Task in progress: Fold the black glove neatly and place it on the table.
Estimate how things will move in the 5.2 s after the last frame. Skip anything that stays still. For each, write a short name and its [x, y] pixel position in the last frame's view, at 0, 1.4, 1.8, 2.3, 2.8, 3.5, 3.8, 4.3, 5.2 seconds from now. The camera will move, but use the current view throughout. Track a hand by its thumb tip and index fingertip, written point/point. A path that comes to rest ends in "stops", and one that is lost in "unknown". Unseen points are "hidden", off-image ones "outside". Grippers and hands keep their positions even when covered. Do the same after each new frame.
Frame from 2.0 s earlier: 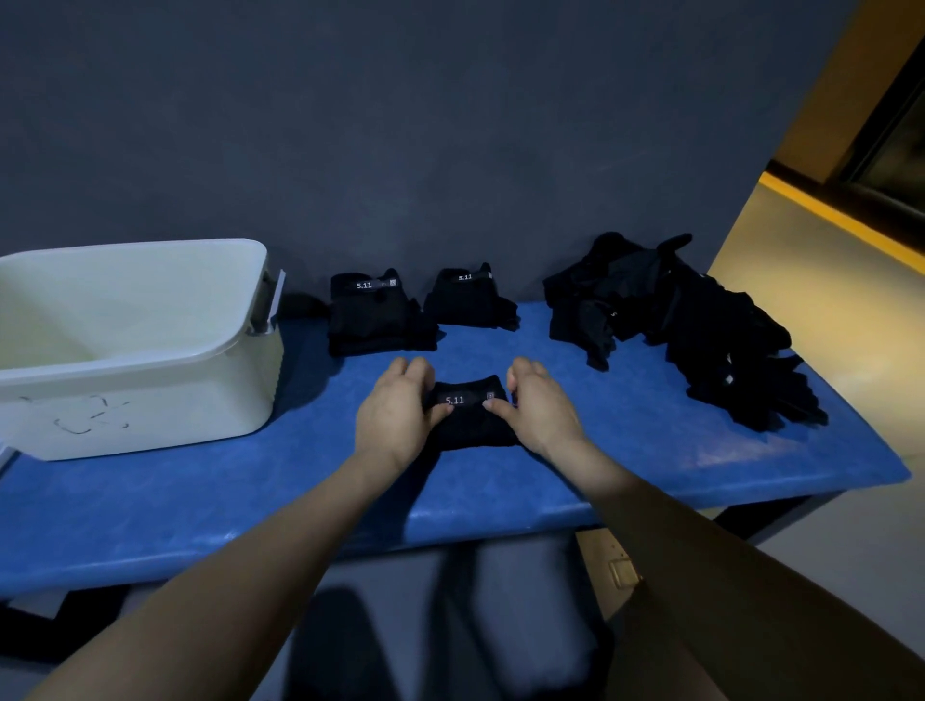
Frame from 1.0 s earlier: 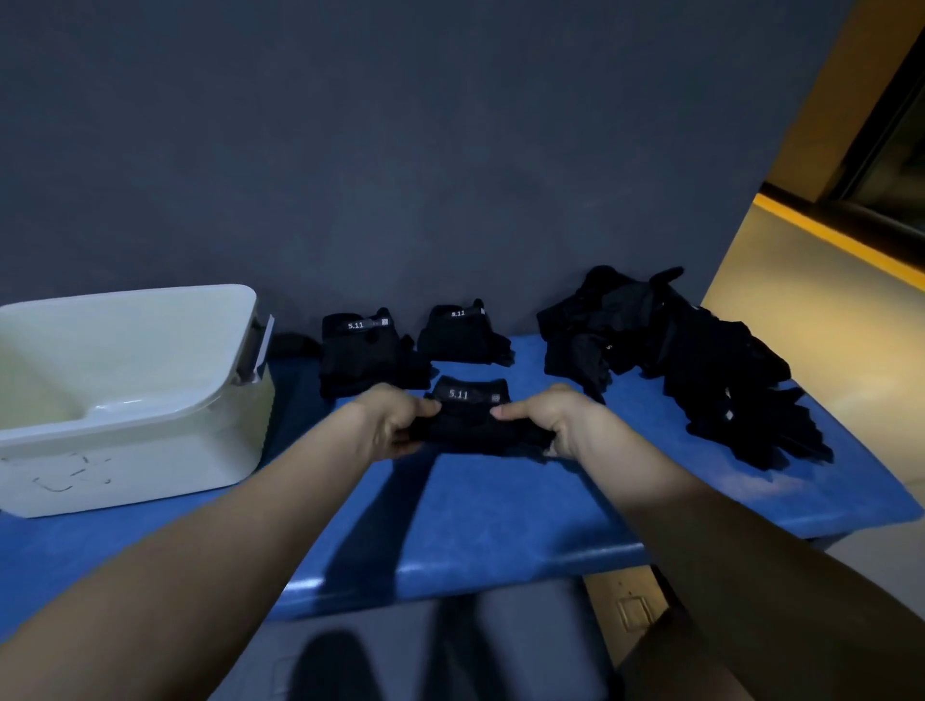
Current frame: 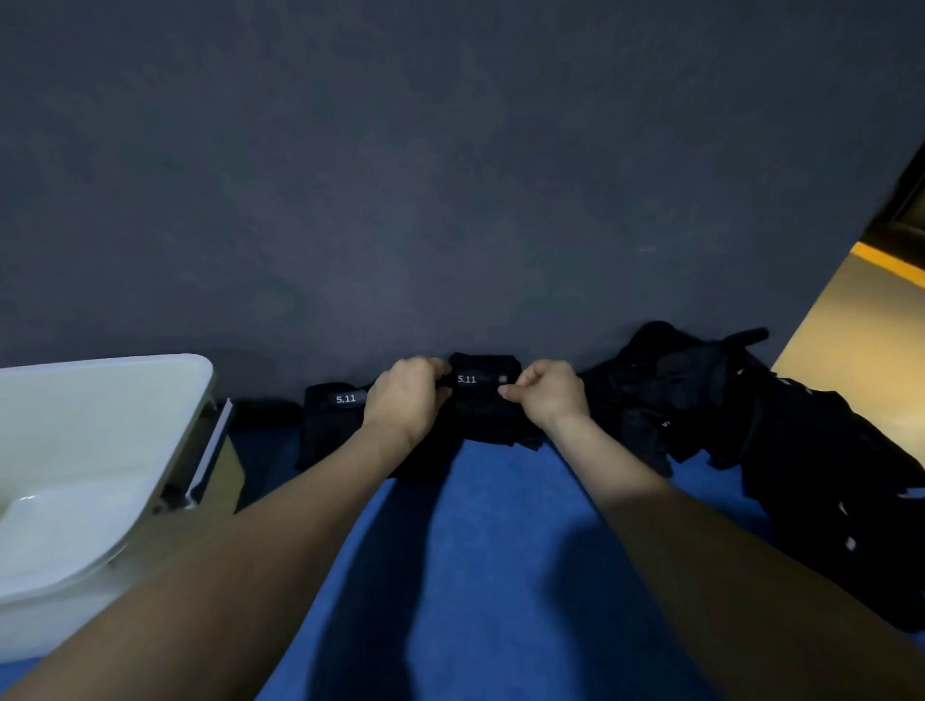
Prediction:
folded pair of black gloves: [484, 393] [495, 420] [479, 415] [494, 408] [487, 401] stops
black fingerless glove: [798, 426] [798, 426] [798, 426] [798, 426] [798, 426] [779, 427] [776, 430] [782, 438] [548, 616]
left hand: [448, 386]/[449, 367] [473, 458]/[480, 414] [445, 436]/[463, 411] [470, 402]/[478, 371] [622, 434]/[620, 394] [735, 452]/[721, 412] [766, 472]/[736, 426] [763, 453]/[765, 443] [509, 580]/[546, 570]
right hand: [499, 387]/[517, 392] [526, 439]/[500, 394] [509, 434]/[483, 390] [520, 416]/[499, 365] [701, 439]/[694, 394] [876, 448]/[841, 444] [804, 484]/[819, 445] [815, 490]/[814, 467] [604, 612]/[645, 638]

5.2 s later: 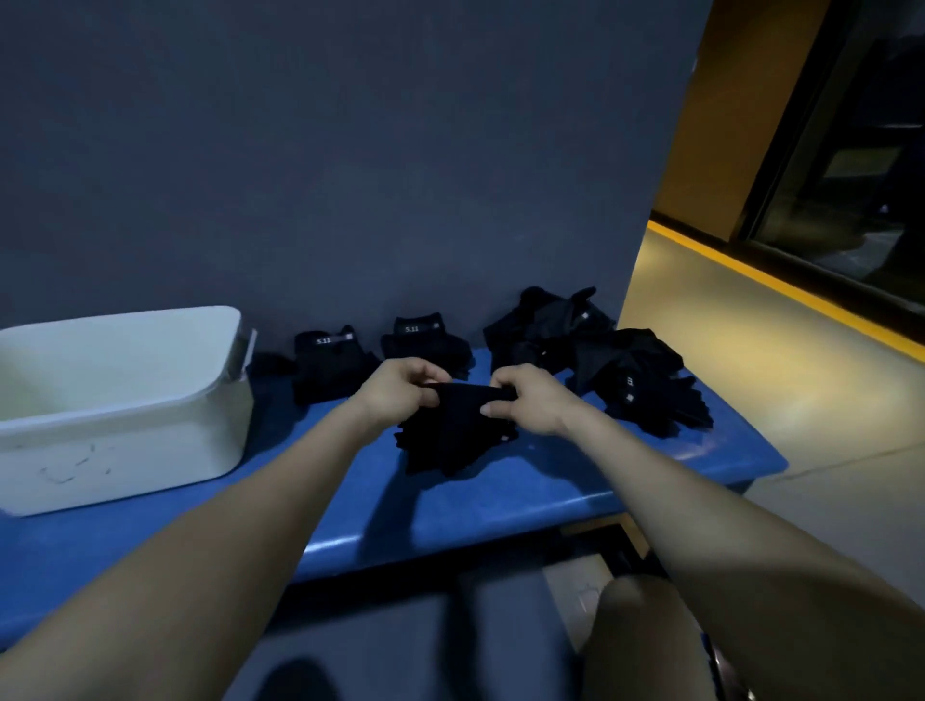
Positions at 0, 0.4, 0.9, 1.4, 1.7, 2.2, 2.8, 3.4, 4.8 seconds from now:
black fingerless glove: [455, 423] [430, 430] [444, 407] [435, 416] [438, 467] [436, 470] [447, 472] [445, 489] [445, 489]
black fingerless glove: [523, 351] [523, 351] [523, 351] [523, 351] [523, 351] [523, 351] [523, 351] [516, 361] [430, 365]
left hand: [432, 401]/[449, 387] [389, 400]/[369, 384] [430, 371]/[440, 390] [410, 407]/[420, 384] [392, 457]/[377, 414] [431, 476]/[424, 438] [437, 481]/[429, 439] [497, 380]/[492, 365] [415, 362]/[434, 364]
right hand: [480, 406]/[497, 407] [453, 411]/[459, 414] [440, 408]/[430, 386] [457, 401]/[452, 417] [452, 464]/[471, 458] [448, 425]/[459, 437] [462, 436]/[471, 426] [520, 378]/[531, 354] [491, 386]/[469, 378]

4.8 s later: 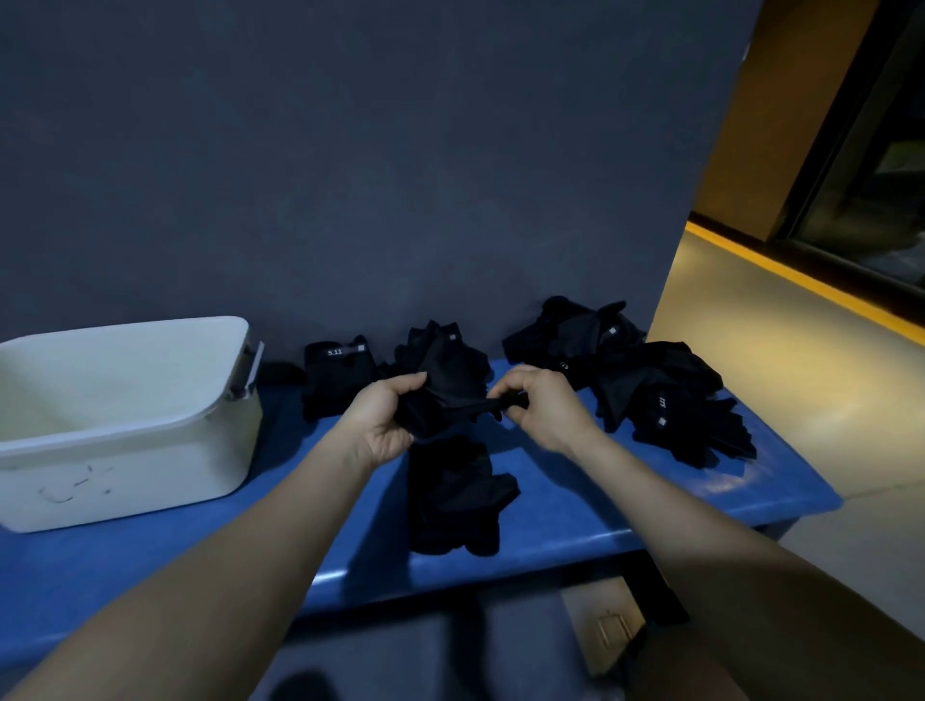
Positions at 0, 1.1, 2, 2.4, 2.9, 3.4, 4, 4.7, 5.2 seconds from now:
black fingerless glove: [457, 499] [457, 499] [457, 499] [457, 499] [457, 499] [453, 528] [454, 516] [458, 519] [451, 511]
black fingerless glove: [445, 383] [455, 389] [448, 432] [456, 474] [453, 481] [447, 490] [448, 489] [451, 485] [444, 496]
left hand: [429, 381]/[449, 382] [445, 380]/[456, 399] [421, 420]/[421, 410] [422, 479]/[426, 463] [423, 492]/[411, 481] [423, 496]/[406, 491] [431, 508]/[440, 470] [441, 494]/[436, 445] [424, 558]/[438, 519]
right hand: [511, 407]/[488, 398] [493, 384]/[476, 380] [484, 411]/[486, 396] [482, 445]/[490, 437] [493, 462]/[527, 449] [484, 502]/[498, 496] [466, 505]/[456, 466] [465, 474]/[464, 433] [485, 551]/[462, 506]

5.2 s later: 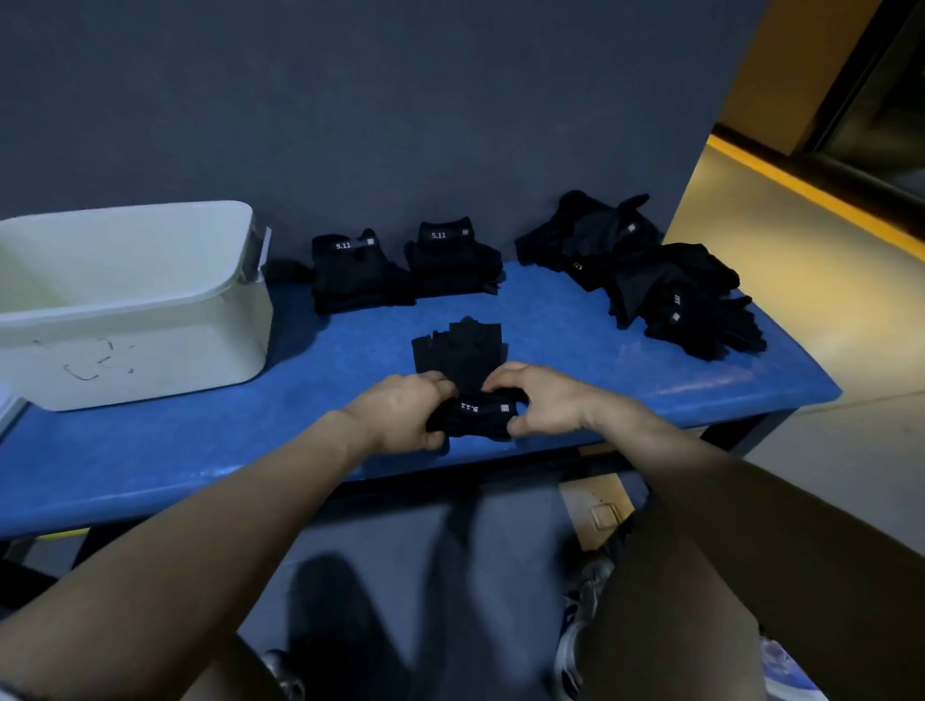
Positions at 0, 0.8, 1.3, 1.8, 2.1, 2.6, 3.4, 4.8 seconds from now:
black fingerless glove: [467, 397] [473, 371] [464, 371] [470, 364] [443, 304] [357, 185] [362, 245] [364, 246]
black fingerless glove: [464, 376] [469, 358] [461, 361] [467, 353] [441, 293] [353, 172] [359, 235] [361, 237]
left hand: [444, 434]/[456, 402] [449, 345]/[428, 356] [449, 343]/[417, 357] [451, 350]/[443, 357] [415, 296]/[419, 295] [333, 181]/[344, 181] [323, 243]/[338, 227] [330, 236]/[341, 220]
right hand: [502, 429]/[479, 390] [503, 349]/[509, 357] [492, 363]/[470, 342] [483, 385]/[475, 343] [472, 289]/[476, 309] [383, 182]/[400, 205] [382, 242]/[392, 238] [385, 235]/[372, 216]

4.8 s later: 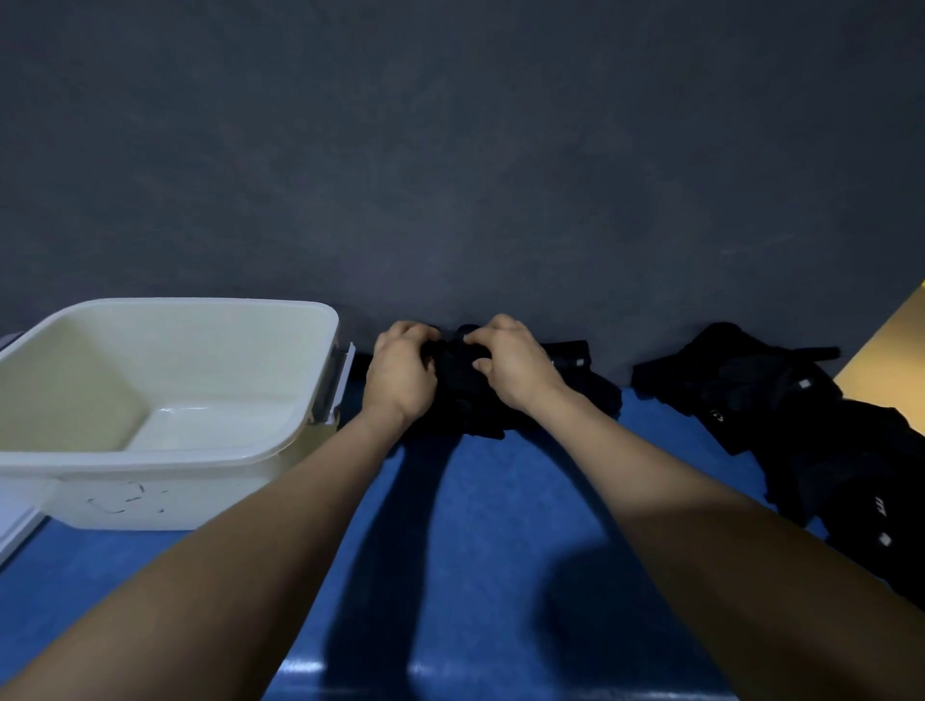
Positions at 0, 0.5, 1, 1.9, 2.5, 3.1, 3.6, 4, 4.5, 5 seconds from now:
black fingerless glove: [817, 457] [817, 457] [817, 457] [807, 468] [703, 449] [565, 501] [567, 479] [577, 460] [549, 554] [565, 552]
left hand: [418, 352]/[434, 332] [416, 364]/[428, 341] [475, 349]/[481, 317] [767, 465]/[760, 426] [717, 405]/[704, 474] [543, 488]/[588, 458] [501, 475]/[486, 476] [563, 455]/[582, 487] [536, 530]/[490, 491] [560, 538]/[571, 508]
right hand: [482, 355]/[469, 328] [465, 372]/[460, 341] [522, 358]/[518, 327] [873, 461]/[839, 439] [745, 452]/[744, 447] [621, 473]/[605, 500] [608, 476]/[615, 464] [597, 522]/[600, 478] [601, 548]/[623, 555] [573, 560]/[586, 507]

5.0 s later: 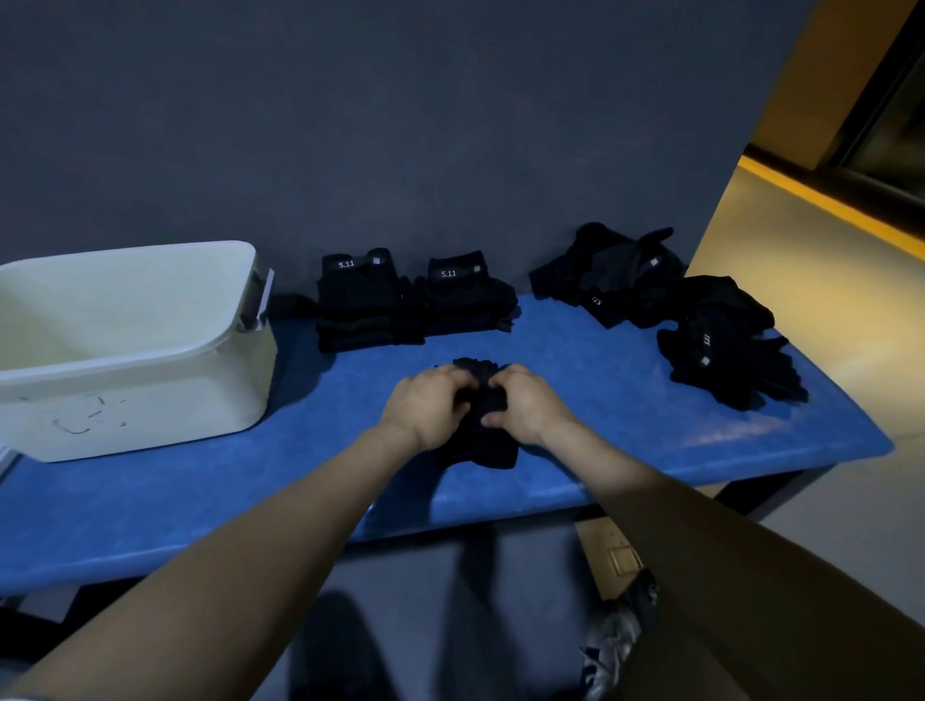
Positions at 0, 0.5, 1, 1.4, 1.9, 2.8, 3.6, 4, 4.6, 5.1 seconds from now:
black fingerless glove: [727, 360] [727, 360] [727, 360] [727, 360] [728, 359] [727, 347] [535, 340] [518, 351] [661, 361] [644, 362]
left hand: [468, 397]/[476, 378] [471, 447]/[455, 382] [486, 420]/[466, 372] [576, 379]/[569, 350] [687, 378]/[681, 352] [690, 346]/[682, 332] [503, 329]/[503, 322] [472, 329]/[494, 341] [639, 358]/[646, 346] [638, 377]/[640, 367]
right hand: [482, 415]/[491, 379] [483, 437]/[475, 413] [505, 439]/[487, 410] [626, 376]/[616, 358] [717, 378]/[728, 372] [766, 323]/[776, 329] [577, 318]/[577, 328] [576, 338]/[567, 335] [719, 352]/[703, 339] [756, 373]/[756, 380]

